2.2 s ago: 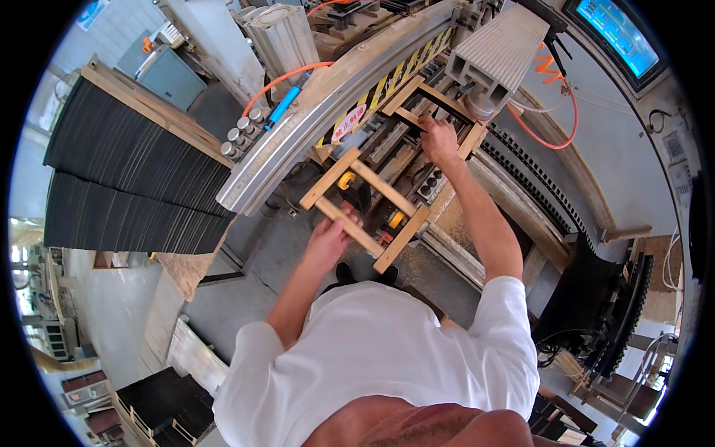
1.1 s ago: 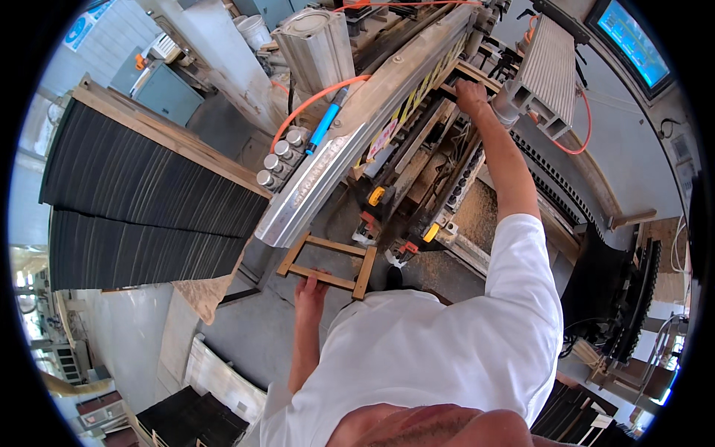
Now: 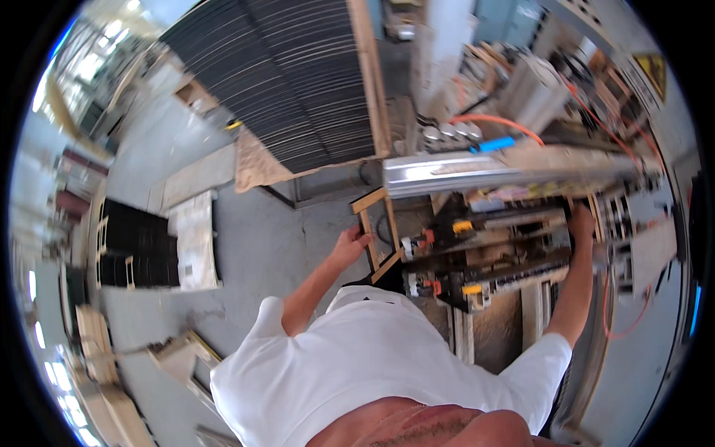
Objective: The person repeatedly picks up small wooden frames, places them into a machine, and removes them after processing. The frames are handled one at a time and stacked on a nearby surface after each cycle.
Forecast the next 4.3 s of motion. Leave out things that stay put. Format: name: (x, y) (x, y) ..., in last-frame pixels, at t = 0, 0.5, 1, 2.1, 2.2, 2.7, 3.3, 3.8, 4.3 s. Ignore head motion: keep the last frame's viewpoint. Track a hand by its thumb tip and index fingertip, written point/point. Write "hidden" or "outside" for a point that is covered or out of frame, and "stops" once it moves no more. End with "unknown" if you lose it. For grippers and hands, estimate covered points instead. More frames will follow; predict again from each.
small wooden frame with black edges: (378, 235) (254, 139) (183, 9) hidden hidden hidden hidden hidden hidden
small wooden frame with black edges: (583, 215) (586, 213) (584, 220) (584, 220) (584, 220) (584, 220) (584, 220) (565, 225) (535, 242)
small wooden frame with black edges: hidden hidden hidden outside outside outside outside (554, 345) (548, 246)
left hand: (369, 235)/(371, 233) (214, 145)/(228, 136) (135, 32)/(145, 27) (364, 253)/(376, 251) (386, 281)/(396, 278) (481, 273)/(486, 274) (566, 217)/(559, 223) (555, 221)/(551, 227) (514, 245)/(521, 246)
right hand: (574, 215)/(577, 211) (575, 217)/(578, 210) (565, 210)/(569, 209) outside outside outside outside (507, 376)/(523, 369) (521, 265)/(532, 256)

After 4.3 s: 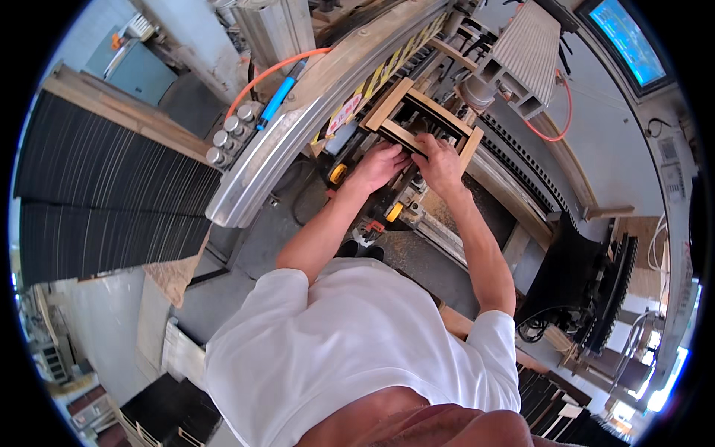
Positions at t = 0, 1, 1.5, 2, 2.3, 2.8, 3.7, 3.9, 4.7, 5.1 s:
small wooden frame with black edges: (413, 127) (326, 221) (290, 232) (308, 226) (292, 232) (244, 249) hidden (26, 186) hidden hidden
small wooden frame with black edges: (425, 123) (435, 88) (448, 65) (443, 65) (444, 62) (441, 65) (446, 71) stops
left hand: (399, 145)/(406, 139) (302, 245)/(311, 233) (274, 250)/(279, 242) (292, 242)/(297, 236) (285, 247)/(288, 240) (237, 260)/(235, 249) unknown
right hand: (419, 155)/(422, 140) (430, 107)/(430, 98) (444, 80)/(440, 74) (441, 78)/(437, 73) (438, 77)/(435, 72) (439, 74)/(437, 68) (403, 122)/(407, 116) (385, 163)/(388, 155) (527, 444)/(546, 445) (528, 443)/(535, 443)

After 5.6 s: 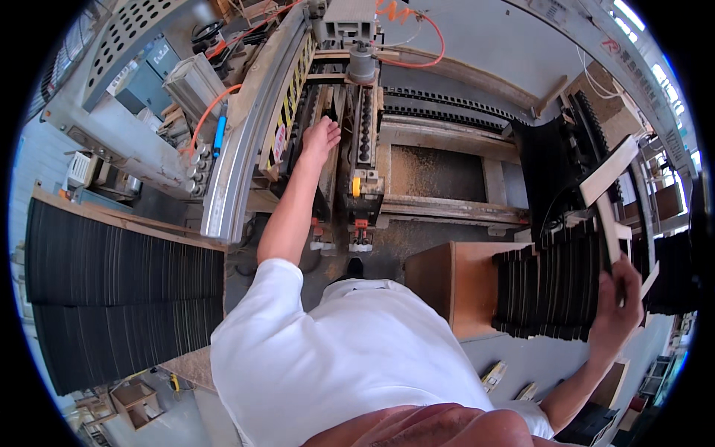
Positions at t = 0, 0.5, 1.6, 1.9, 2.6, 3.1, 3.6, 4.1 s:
small wooden frame with black edges: (330, 67) (335, 69) (325, 143) (319, 194) (281, 261) (299, 247) (297, 242) (270, 274)
small wooden frame with black edges: (620, 223) (523, 175) (339, 99) (332, 95) (334, 67) (332, 66) (342, 59) (332, 68)
left hand: (326, 117)/(332, 120) (327, 74)/(336, 83) (322, 162)/(324, 156) (308, 227)/(311, 218) (279, 286)/(283, 281) (294, 270)/(298, 267) (296, 269)/(298, 265) (278, 290)/(276, 285)
right hand: (610, 278)/(618, 262) (524, 239)/(529, 220) (342, 119)/(340, 110) (333, 114)/(331, 106) (337, 78)/(335, 77) (334, 76)/(332, 76) (341, 71)/(337, 71) (335, 74)/(332, 71)

